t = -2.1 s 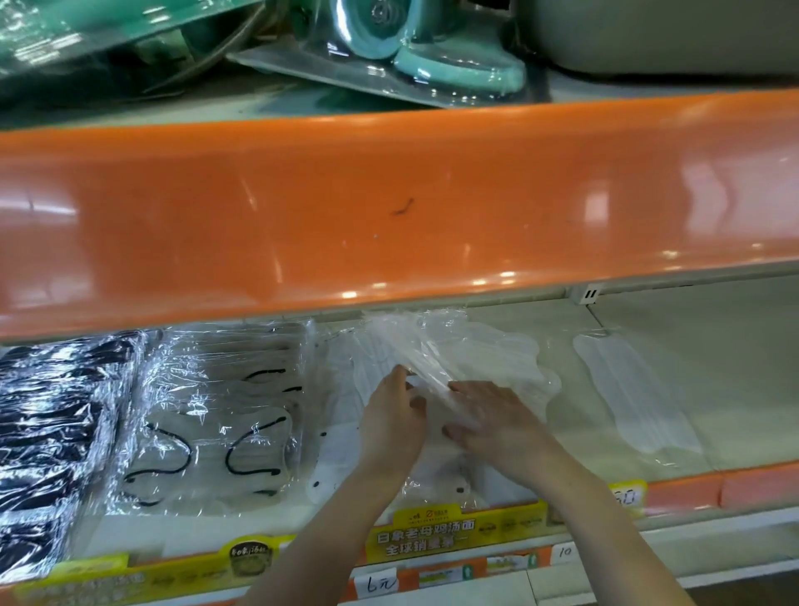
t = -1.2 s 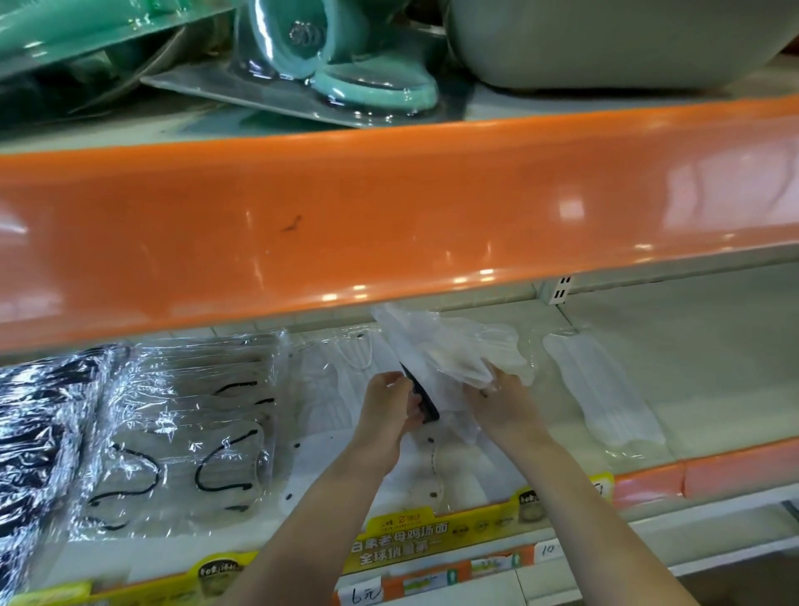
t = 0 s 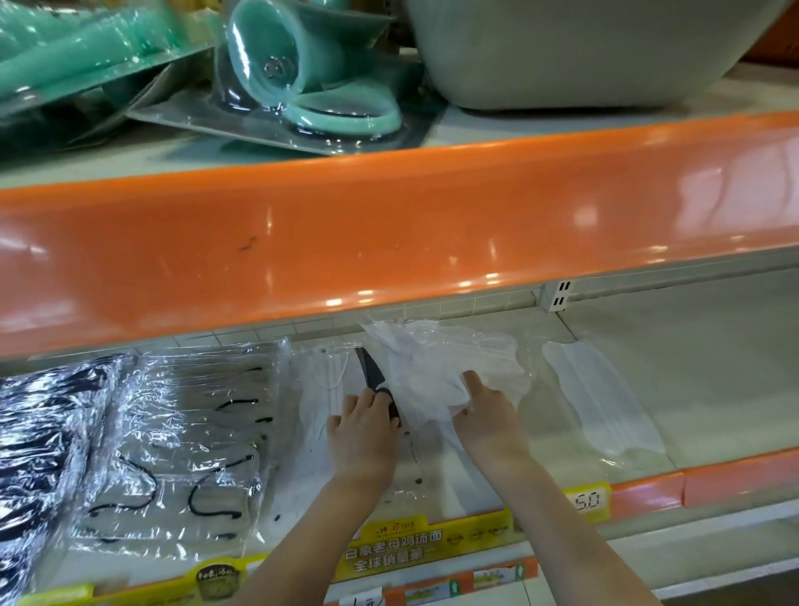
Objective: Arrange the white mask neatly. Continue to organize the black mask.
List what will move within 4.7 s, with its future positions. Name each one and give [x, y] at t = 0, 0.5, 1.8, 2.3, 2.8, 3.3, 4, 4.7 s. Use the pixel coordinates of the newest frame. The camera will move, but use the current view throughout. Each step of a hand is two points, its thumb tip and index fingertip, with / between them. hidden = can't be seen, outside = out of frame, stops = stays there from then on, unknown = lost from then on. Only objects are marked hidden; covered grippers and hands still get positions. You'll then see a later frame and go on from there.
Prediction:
black mask in clear wrapper: [378, 387] [376, 382] [325, 368] [384, 402] [331, 414] [266, 398] [155, 419] outside
bunch of wrapped white masks: [443, 365] [441, 373] [446, 381] [456, 378] stops
left hand: [393, 406]/[389, 395] [390, 397]/[389, 387] [327, 341]/[332, 341] [361, 439]/[369, 434] [236, 502]/[247, 441] [223, 505]/[222, 463] [115, 437]/[106, 410] outside
right hand: [467, 402]/[461, 379] [464, 415]/[459, 399] [364, 445]/[370, 404] [411, 401]/[403, 389] [372, 399]/[365, 387] [303, 407]/[311, 380] [229, 449]/[219, 433] outside/[5, 517]

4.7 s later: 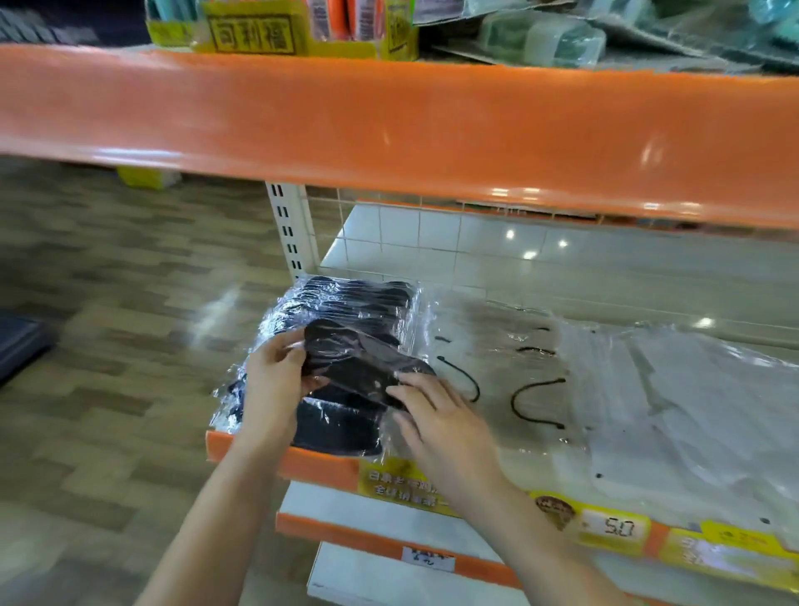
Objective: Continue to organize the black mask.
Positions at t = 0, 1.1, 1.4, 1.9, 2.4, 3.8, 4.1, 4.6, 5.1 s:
black mask in clear wrapper: [362, 364] [311, 388] [315, 387] [321, 371] [320, 374] [410, 375] stops
bunch of wrapped white masks: [718, 406] [718, 406] [718, 406] [718, 406] [718, 406] [718, 406] [694, 394] [683, 394] [700, 393]
left hand: [296, 349]/[308, 333] [309, 421]/[315, 413] [292, 432]/[305, 402] [330, 372]/[313, 336] [321, 394]/[313, 372] [693, 482]/[685, 467] [769, 501]/[740, 468] outside/[747, 411] [738, 402]/[716, 398]
right hand: [396, 415]/[392, 390] [328, 433]/[327, 436] [338, 448]/[341, 409] [347, 382]/[357, 356] [340, 443]/[340, 417] [767, 486]/[758, 454] outside outside outside

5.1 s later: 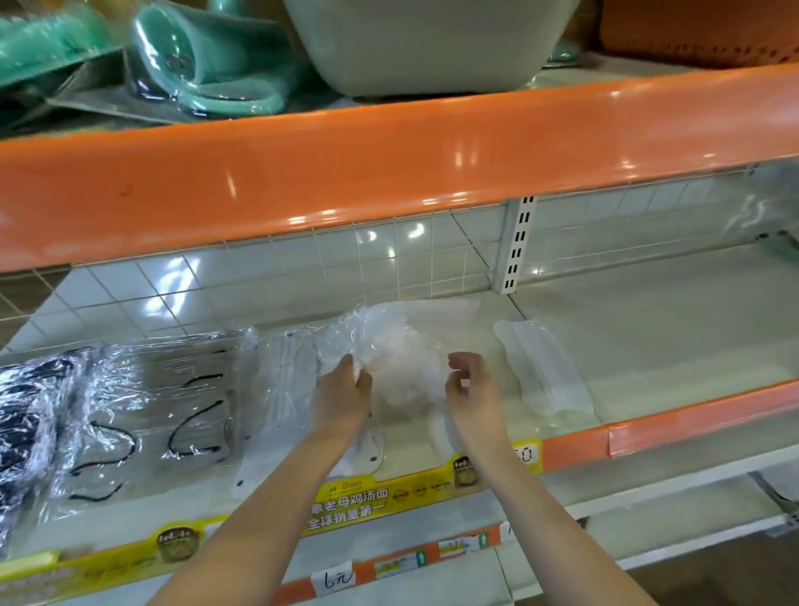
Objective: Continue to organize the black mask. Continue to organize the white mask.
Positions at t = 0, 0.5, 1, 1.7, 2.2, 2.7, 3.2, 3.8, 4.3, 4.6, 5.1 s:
wrapped pale mask with black ear loops: [306, 452] [306, 452] [306, 452] [306, 452] [322, 447] [317, 398] [262, 373] [231, 415] [149, 466] [127, 459] [131, 456]
left hand: [360, 365]/[357, 366] [341, 379]/[349, 382] [343, 362]/[350, 374] [395, 390]/[402, 374] [333, 445]/[306, 411] [293, 393]/[281, 400] [214, 401]/[221, 406] [193, 434]/[171, 411] [87, 458]/[89, 422] [106, 476]/[116, 441] [133, 475]/[144, 456]
right hand: [453, 377]/[447, 357] [396, 402]/[428, 352] [413, 389]/[427, 358] [440, 373]/[426, 358] [358, 430]/[343, 400] [379, 387]/[374, 371] [319, 347]/[299, 373] [281, 386]/[280, 375] [226, 440]/[220, 402] [216, 440]/[207, 412] [183, 482]/[187, 442]

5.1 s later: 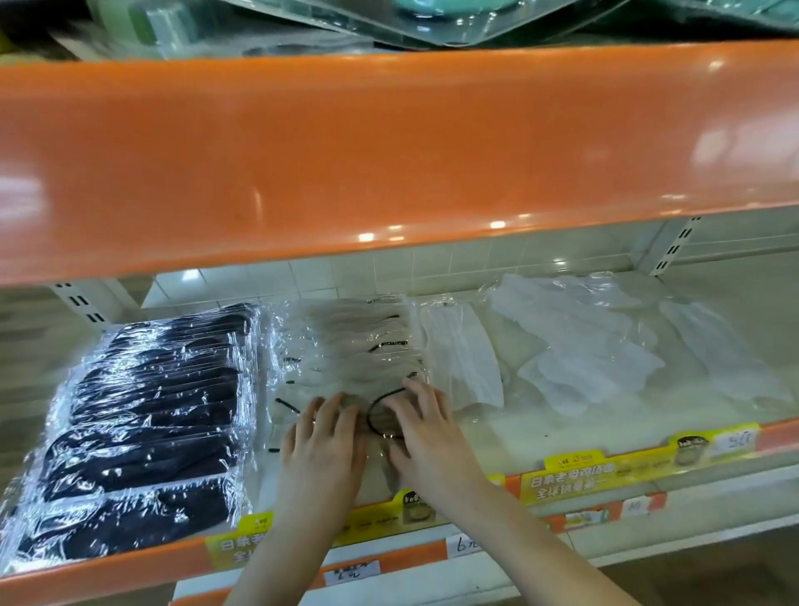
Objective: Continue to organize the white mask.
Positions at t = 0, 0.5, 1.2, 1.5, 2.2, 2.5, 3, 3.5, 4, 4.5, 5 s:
bunch of wrapped white masks: [574, 341] [574, 341] [574, 341] [574, 341] [573, 333] [592, 331] [592, 329] [586, 333] [587, 332] [594, 338] [594, 338]
wrapped pale mask with black ear loops: hidden hidden hidden hidden hidden [484, 338] [502, 351] [503, 342] [504, 296] [558, 362] [526, 388]
white mask in clear wrapper: [462, 356] [462, 356] [462, 356] [474, 353] [482, 346] [506, 353] [542, 361] [539, 373] stops
left hand: [357, 435]/[352, 417] [452, 433]/[455, 407] [456, 428]/[455, 393] [440, 436]/[455, 401] [491, 409]/[500, 391] [503, 437]/[503, 390] [510, 371]/[491, 340] [505, 352]/[501, 351] [468, 320]/[475, 307] [522, 386]/[545, 386] [444, 383]/[442, 360]
right hand: [392, 444]/[388, 406] [465, 417]/[459, 364] [483, 392]/[479, 353] [512, 373]/[499, 359] [488, 379]/[488, 347] [529, 363]/[525, 352] [544, 368]/[571, 319] [538, 378]/[549, 346] [549, 365]/[550, 346] [577, 347]/[557, 336] [544, 366]/[536, 351]

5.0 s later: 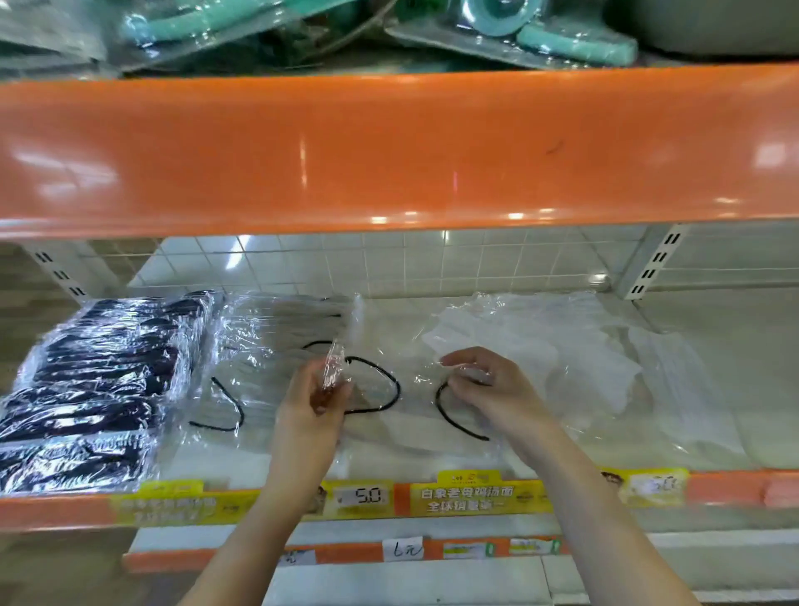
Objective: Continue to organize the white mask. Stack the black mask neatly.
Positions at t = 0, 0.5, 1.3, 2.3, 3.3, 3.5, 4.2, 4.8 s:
bunch of wrapped white masks: [543, 354] [543, 354] [543, 354] [543, 354] [537, 349] [541, 348] [590, 347] [589, 354]
wrapped pale mask with black ear loops: [416, 397] [291, 431] [273, 422] [270, 416] [278, 421] stops
white mask in clear wrapper: [465, 386] [465, 386] [465, 386] [465, 386] hidden hidden [512, 371] [499, 375]
left hand: [346, 383]/[342, 361] [204, 431]/[216, 383] [288, 479]/[271, 409] [291, 409]/[286, 404] [463, 406]/[464, 380] [474, 415]/[467, 397] [524, 464]/[506, 422] [516, 434]/[480, 414]
right hand: [451, 379]/[442, 363] [353, 399]/[340, 384] [357, 383]/[372, 367] [333, 373]/[348, 362] [491, 399]/[514, 346] [507, 386]/[521, 350] [590, 346]/[580, 357] [519, 386]/[510, 359]

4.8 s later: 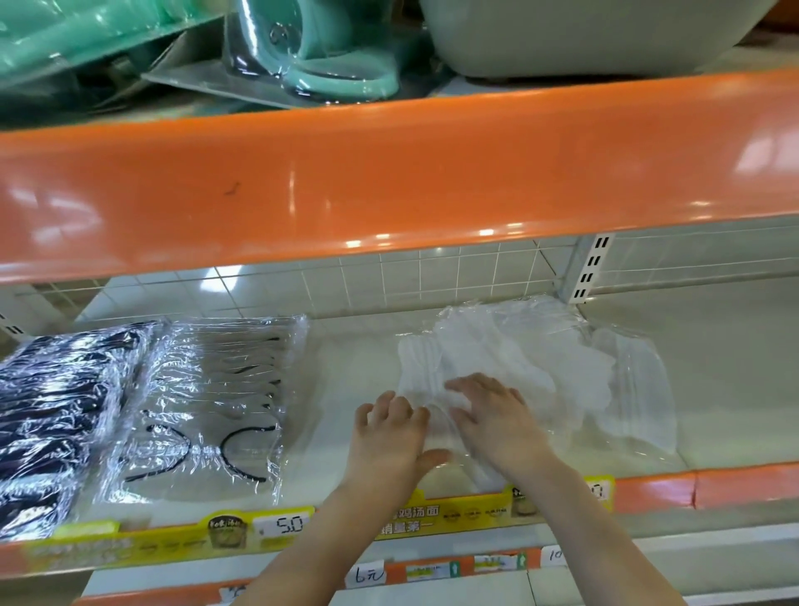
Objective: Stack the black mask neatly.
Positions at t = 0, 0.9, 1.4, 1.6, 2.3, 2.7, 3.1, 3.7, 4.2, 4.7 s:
white mask in clear wrapper: [431, 390] [387, 366] [363, 339] [362, 334] stops
white mask in clear wrapper: hidden hidden hidden hidden [472, 347] [475, 355] [456, 374] [407, 350] [381, 325] [375, 344]
left hand: [448, 449]/[416, 431] [389, 406]/[369, 371] [354, 363]/[356, 352] [352, 357]/[352, 345] [416, 372]/[420, 358] [434, 385]/[446, 363] [441, 431]/[430, 392] [356, 361]/[370, 355] [337, 321]/[350, 310] [343, 363]/[361, 346]
right hand: [451, 400]/[444, 373] [403, 384]/[393, 373] [376, 377]/[376, 352] [370, 371]/[372, 348] [460, 381]/[487, 349] [497, 378]/[495, 367] [471, 389]/[473, 398] [456, 377]/[447, 370] [434, 330]/[426, 320] [417, 350]/[404, 340]

